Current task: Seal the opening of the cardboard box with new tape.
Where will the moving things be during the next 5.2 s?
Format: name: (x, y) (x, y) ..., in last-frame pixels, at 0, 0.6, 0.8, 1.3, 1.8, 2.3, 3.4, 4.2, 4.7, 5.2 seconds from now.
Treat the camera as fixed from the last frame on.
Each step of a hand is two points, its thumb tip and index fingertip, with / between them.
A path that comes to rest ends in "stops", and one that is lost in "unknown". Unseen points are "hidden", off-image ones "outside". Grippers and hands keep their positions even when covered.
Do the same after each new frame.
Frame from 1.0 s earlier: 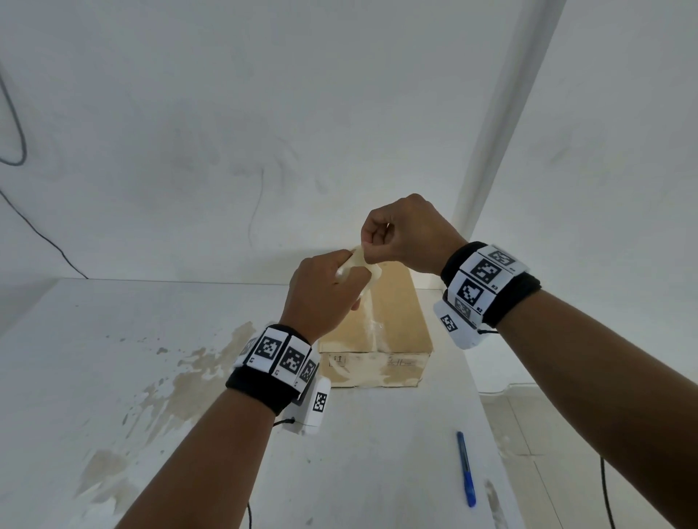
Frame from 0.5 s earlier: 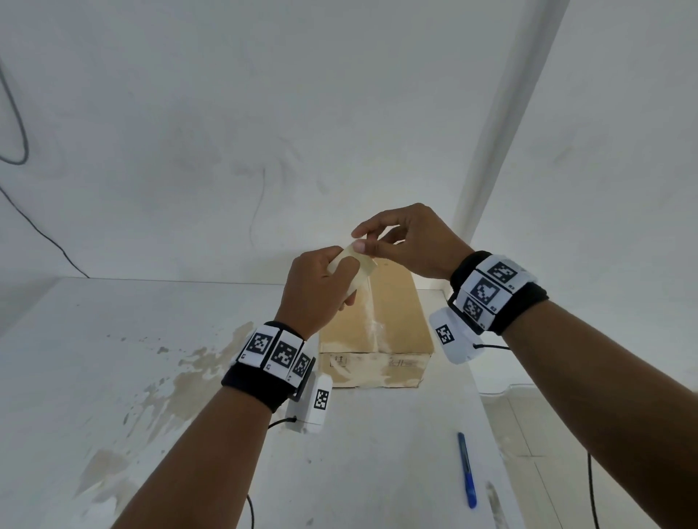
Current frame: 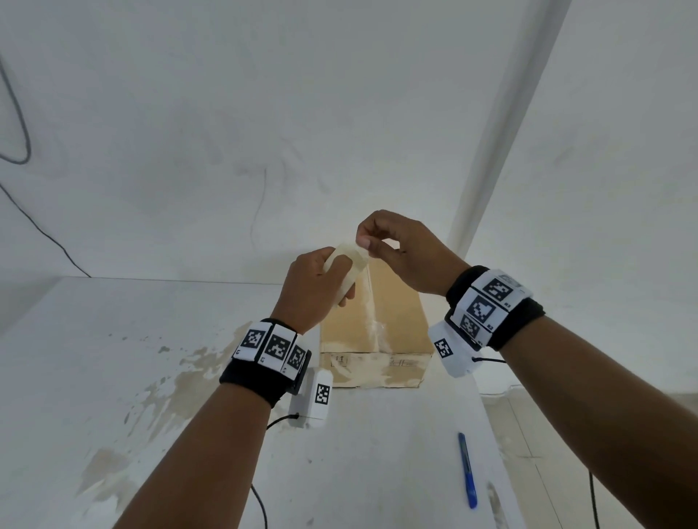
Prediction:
roll of pale masking tape: (348, 268) (353, 279) (358, 279) (355, 281) (357, 280) (362, 277) (362, 278) (369, 286) (369, 287) (362, 270)
left hand: (343, 260)/(352, 280) (356, 261)/(364, 279) (355, 268)/(369, 274) (355, 276)/(364, 275) (359, 274)/(366, 276) (363, 270)/(373, 271) (366, 271)/(372, 275) (370, 275)/(380, 278) (372, 271)/(380, 276) (352, 255)/(364, 266)
right hand: (363, 239)/(364, 247) (377, 242)/(374, 249) (372, 248)/(376, 240) (373, 254)/(371, 249) (372, 246)/(371, 251) (376, 234)/(379, 235) (366, 244)/(367, 246) (371, 240)/(367, 253) (374, 236)/(364, 248) (424, 224)/(401, 241)

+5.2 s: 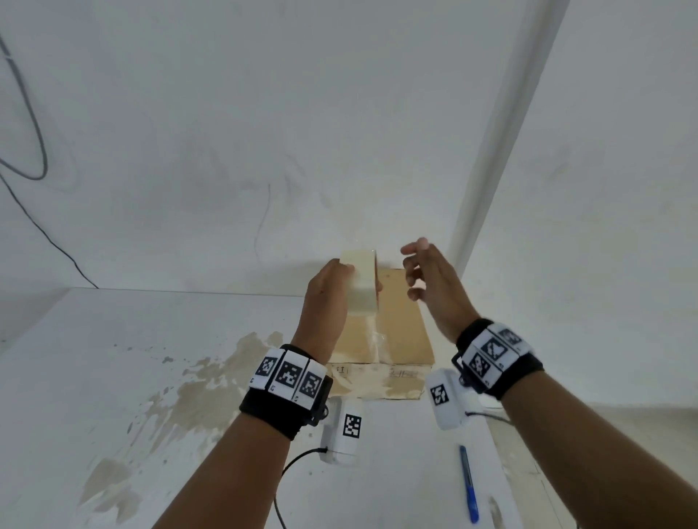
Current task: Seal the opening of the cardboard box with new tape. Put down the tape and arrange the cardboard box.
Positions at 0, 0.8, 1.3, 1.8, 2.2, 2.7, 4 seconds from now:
roll of pale masking tape: (360, 281) (416, 316) (439, 368) (454, 402) stops
brown cardboard box: (380, 336) (380, 336) (380, 336) (380, 336) (376, 323) (357, 318) (367, 315)
left hand: (350, 267)/(362, 278) (368, 322)/(380, 330) unknown
right hand: (420, 238)/(398, 254) (443, 310)/(432, 309) unknown

